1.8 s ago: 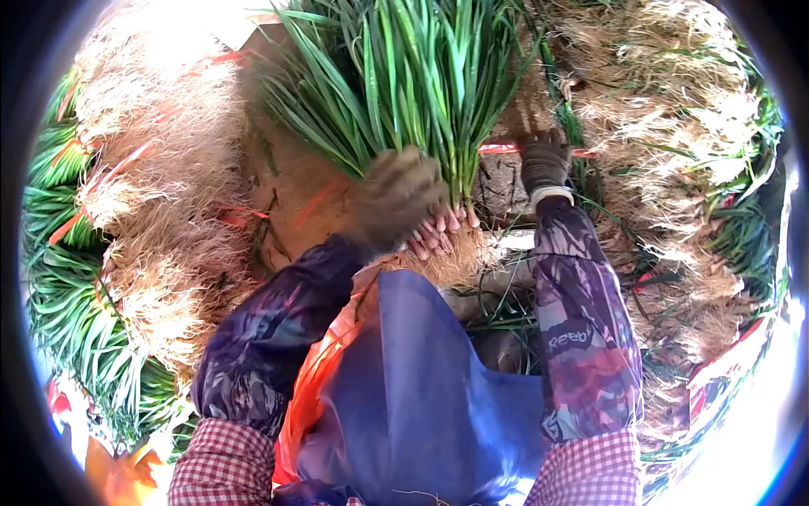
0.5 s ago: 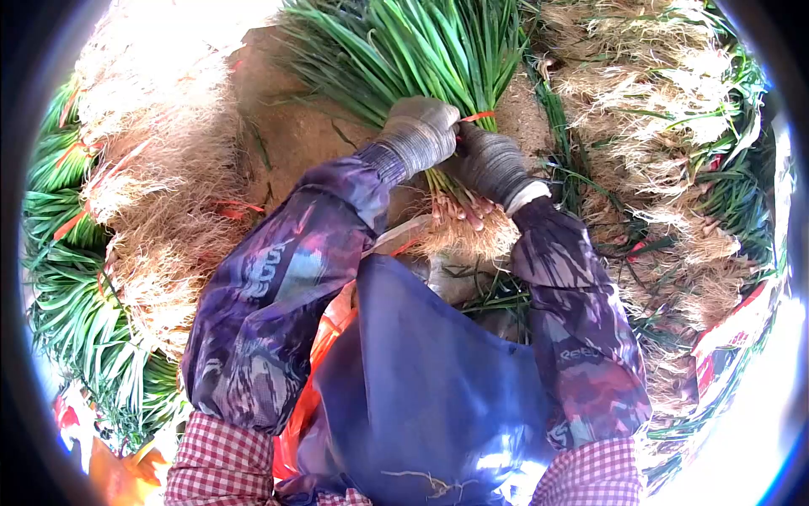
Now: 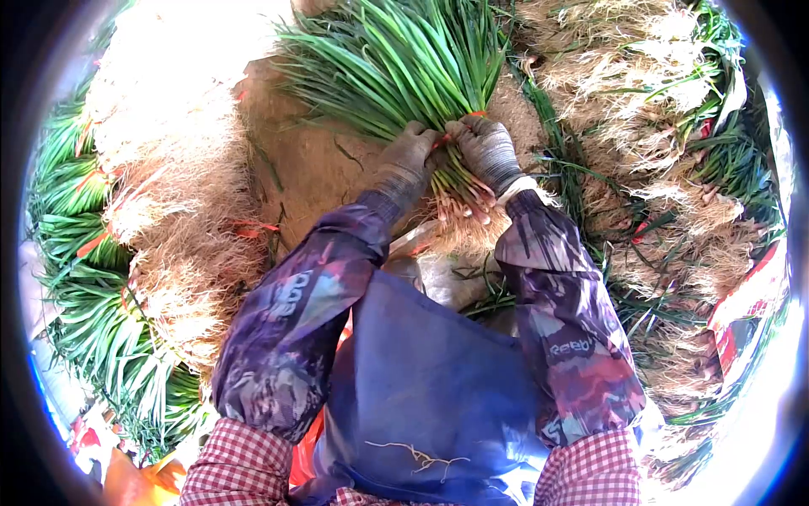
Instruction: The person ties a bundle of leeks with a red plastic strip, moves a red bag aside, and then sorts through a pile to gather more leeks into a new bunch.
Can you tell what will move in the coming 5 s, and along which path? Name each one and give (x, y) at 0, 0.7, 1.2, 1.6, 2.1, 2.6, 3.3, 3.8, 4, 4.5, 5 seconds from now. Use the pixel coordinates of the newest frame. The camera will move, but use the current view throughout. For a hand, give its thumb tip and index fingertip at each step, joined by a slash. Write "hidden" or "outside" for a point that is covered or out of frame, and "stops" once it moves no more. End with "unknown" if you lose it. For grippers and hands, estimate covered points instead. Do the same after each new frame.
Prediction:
large bundle of leeks: (430, 95) (439, 102) (435, 102) (423, 93) (437, 106) (438, 108) (435, 104) (438, 99) (435, 105) (427, 109) (382, 128)
red plastic strip: (445, 137) (481, 134) (439, 155) (440, 160) (469, 140) (465, 134) (451, 139) (471, 138) (465, 145) (470, 141) (450, 178)
left hand: (439, 142)/(436, 134) (473, 143)/(463, 149) (483, 160)/(477, 160) (483, 164)/(484, 153) (462, 137)/(465, 141) (464, 143)/(459, 139) (449, 130)/(458, 129) (448, 123)/(457, 126) (441, 133)/(451, 135) (469, 149)/(472, 147) (450, 137)/(455, 145)
right hand: (448, 126)/(454, 128) (428, 197)/(431, 190) (483, 173)/(489, 167) (426, 115)/(433, 109) (483, 152)/(472, 134) (470, 140)/(478, 127) (464, 134)/(469, 128) (436, 155)/(431, 149) (416, 165)/(416, 165) (451, 153)/(454, 148) (422, 89)/(423, 76)

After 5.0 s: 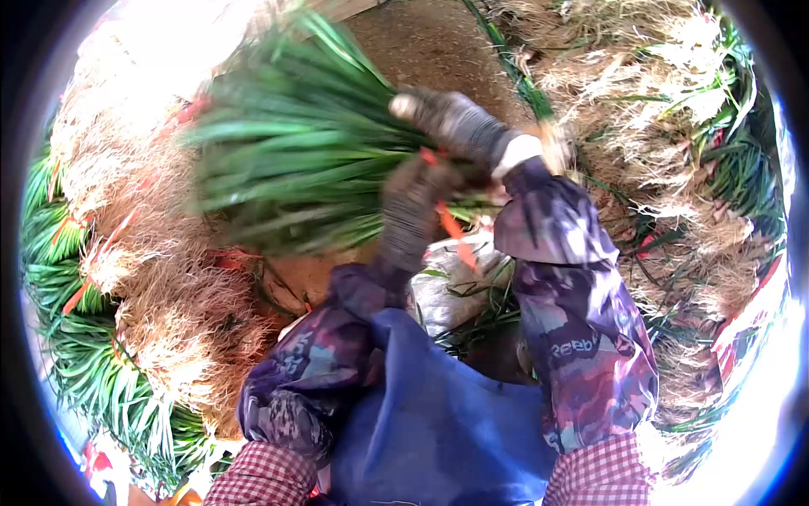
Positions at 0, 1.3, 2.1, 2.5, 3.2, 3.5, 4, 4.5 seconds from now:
large bundle of leeks: (360, 158) (376, 145) (378, 159) (377, 155) (360, 119) (335, 141) (382, 135) (385, 135)
red plastic strip: (442, 202) (424, 178) (446, 168) (441, 166) (442, 179) (462, 192) (452, 191) (471, 186)
left hand: (442, 165)/(448, 173) (419, 134)/(429, 142) (468, 251)/(466, 252) (414, 209)/(425, 204) (423, 152)/(433, 110) (429, 183)/(435, 143) (438, 167)/(450, 132) (437, 180)/(456, 130)
right hand: (406, 108)/(406, 87) (564, 159)/(531, 139) (470, 155)/(456, 106) (430, 210)/(417, 188) (470, 145)/(457, 149) (512, 100)/(492, 101) (440, 212)/(424, 211) (541, 162)/(536, 164)

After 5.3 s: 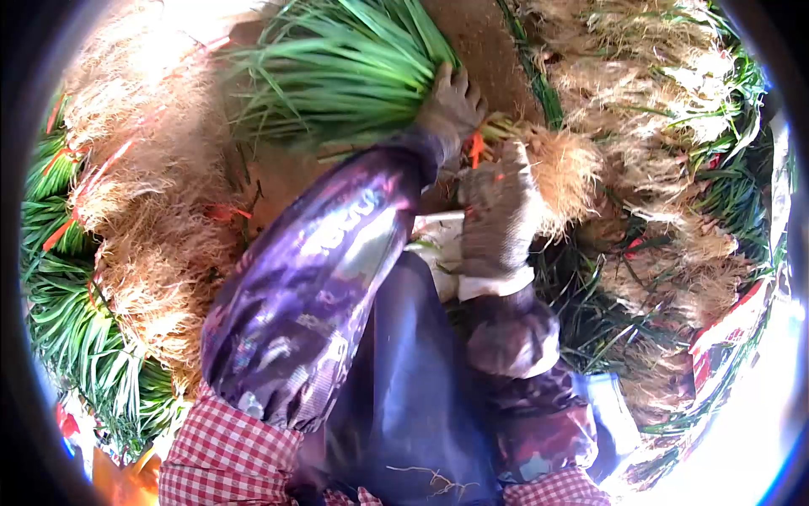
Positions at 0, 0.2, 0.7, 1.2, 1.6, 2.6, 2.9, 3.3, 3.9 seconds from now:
large bundle of leeks: (411, 91) (416, 89) (415, 92) (417, 101) (417, 127) (327, 148) (301, 151) hidden hidden
left hand: (466, 128)/(482, 95) (466, 116)/(485, 95) (477, 119)/(486, 96) (462, 127)/(486, 100) (463, 203)/(459, 202) (342, 217)/(387, 215) (314, 215)/(377, 201) unknown
right hand: (518, 146)/(506, 152) (423, 215)/(425, 205) (508, 154)/(497, 141) (522, 182)/(535, 139) (480, 226)/(515, 176) (446, 133)/(453, 120) (397, 255)/(387, 186) unknown

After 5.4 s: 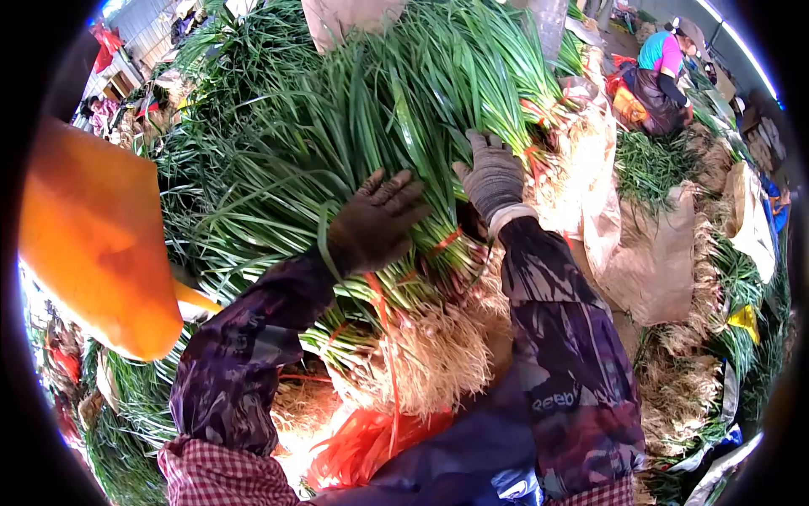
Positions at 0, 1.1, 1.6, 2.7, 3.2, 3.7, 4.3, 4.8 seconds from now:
large bundle of leeks: (367, 234) (345, 265) (361, 288) stops
loose green leek leaf: hidden hidden hidden hidden (324, 239) (319, 245) (167, 221) (633, 390)
left hand: (408, 241)/(427, 209) (406, 263)/(419, 231) (293, 191)/(301, 146) (415, 356)/(410, 345) (334, 241)/(322, 232) (345, 258)/(338, 252) (270, 243)/(289, 247) (475, 449)/(464, 432)
right hand: (462, 163)/(475, 135) (585, 335)/(588, 334) (560, 436)/(568, 420) (587, 467)/(594, 455) (584, 447)/(591, 430) (431, 411)/(431, 386) (423, 388)/(422, 366) (592, 427)/(593, 422)

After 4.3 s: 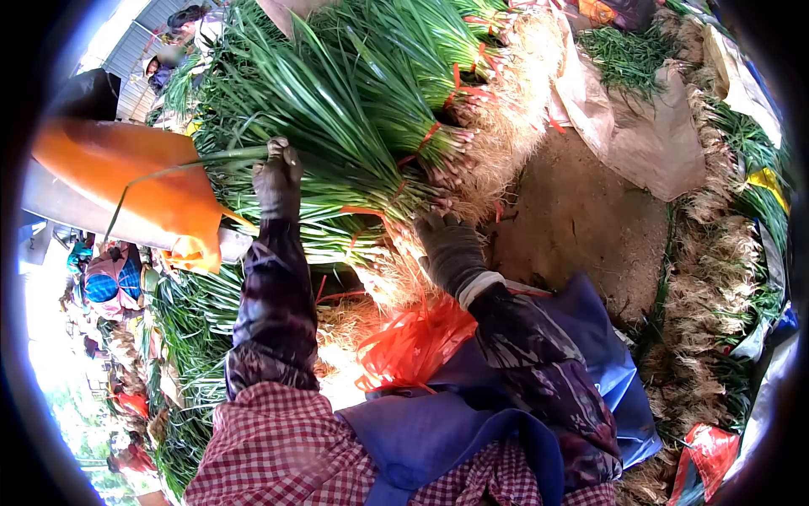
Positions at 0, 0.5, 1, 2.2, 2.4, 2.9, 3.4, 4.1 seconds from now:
red plastic strip: hidden hidden (489, 308) (613, 264) (612, 260) (605, 257) (654, 306) (654, 306)
loose green leek leaf: (202, 161) (649, 225) hidden (571, 307) (571, 307) (571, 307) (571, 307) hidden
left hand: (278, 148)/(292, 148) (501, 311)/(489, 299) (490, 295)/(478, 281) (596, 252)/(593, 255) (579, 241)/(571, 243) (541, 238)/(544, 229) (534, 248)/(544, 229) unknown
right hand: (430, 247)/(423, 226) (617, 269)/(619, 268) (611, 351)/(617, 348) (660, 276)/(657, 273) (676, 285)/(671, 289) (635, 302)/(651, 295) (624, 368)/(627, 352) (636, 390)/(636, 385)

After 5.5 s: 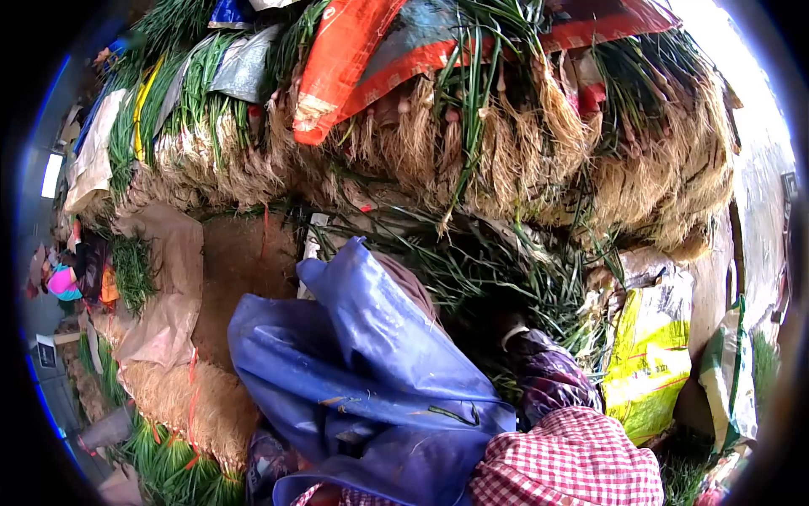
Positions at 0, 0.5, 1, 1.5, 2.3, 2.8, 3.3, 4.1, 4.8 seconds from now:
red printed woven bag: (436, 25) (436, 25) (436, 25) (436, 25) (436, 25) (484, 13) (490, 14) (709, 93) (660, 362)
small bunch of leeks: (525, 57) (525, 57) (525, 57) (525, 57) (473, 48) (393, 79) (382, 81) (397, 34) (407, 37)
right hand: (477, 313)/(478, 299) (502, 365)/(496, 345) (471, 346)/(471, 342) (465, 320)/(466, 319) (466, 72)/(482, 62) (593, 3)/(606, 22) outside/(629, 7) unknown

